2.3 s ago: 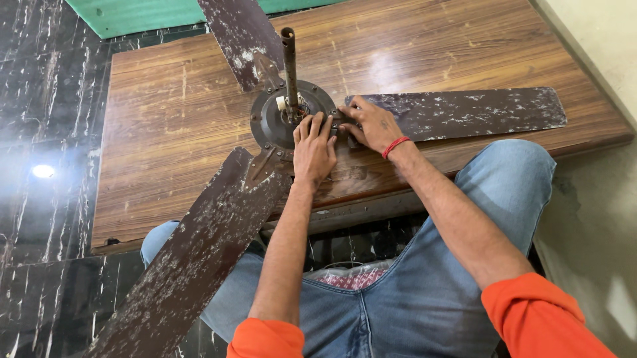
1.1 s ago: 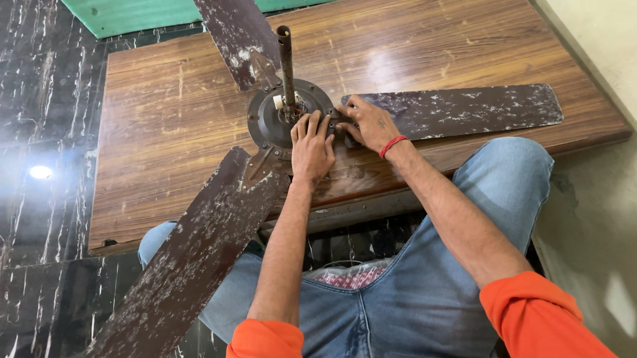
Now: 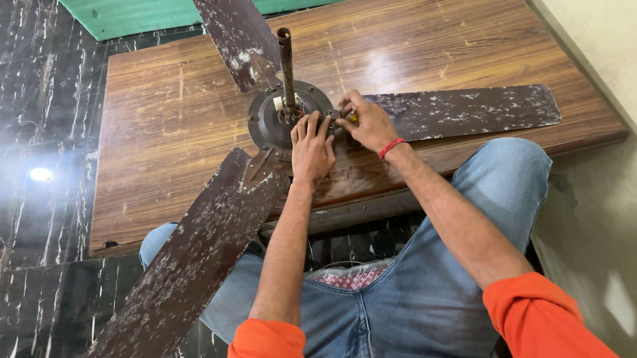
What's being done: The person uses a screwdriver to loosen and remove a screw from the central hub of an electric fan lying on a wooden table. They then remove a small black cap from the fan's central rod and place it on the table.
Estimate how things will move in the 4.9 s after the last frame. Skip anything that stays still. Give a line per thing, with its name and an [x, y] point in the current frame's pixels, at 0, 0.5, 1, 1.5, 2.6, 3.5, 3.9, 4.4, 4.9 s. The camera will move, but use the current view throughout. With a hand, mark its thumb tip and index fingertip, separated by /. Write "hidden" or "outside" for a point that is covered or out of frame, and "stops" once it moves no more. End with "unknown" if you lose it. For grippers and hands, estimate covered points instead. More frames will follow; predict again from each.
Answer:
right hand: [338, 122]/[340, 107] [339, 127]/[333, 118] [339, 125]/[335, 118] [341, 129]/[337, 120] [342, 128]/[338, 119] [339, 128]/[333, 121] [337, 130]/[332, 123] [335, 129]/[335, 121] [349, 106]/[339, 101]

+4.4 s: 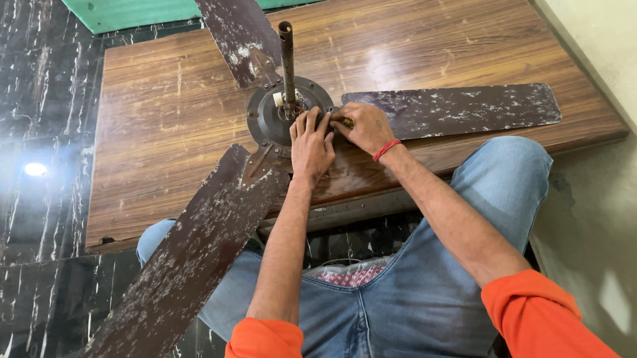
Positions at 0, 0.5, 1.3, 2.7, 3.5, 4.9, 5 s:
yellow-handled screwdriver: [346, 122] [344, 118] [340, 110] [332, 109] stops
right hand: [334, 125]/[334, 117] [348, 102]/[338, 97] [338, 107]/[336, 96] [336, 108]/[333, 93] [335, 107]/[334, 99] stops

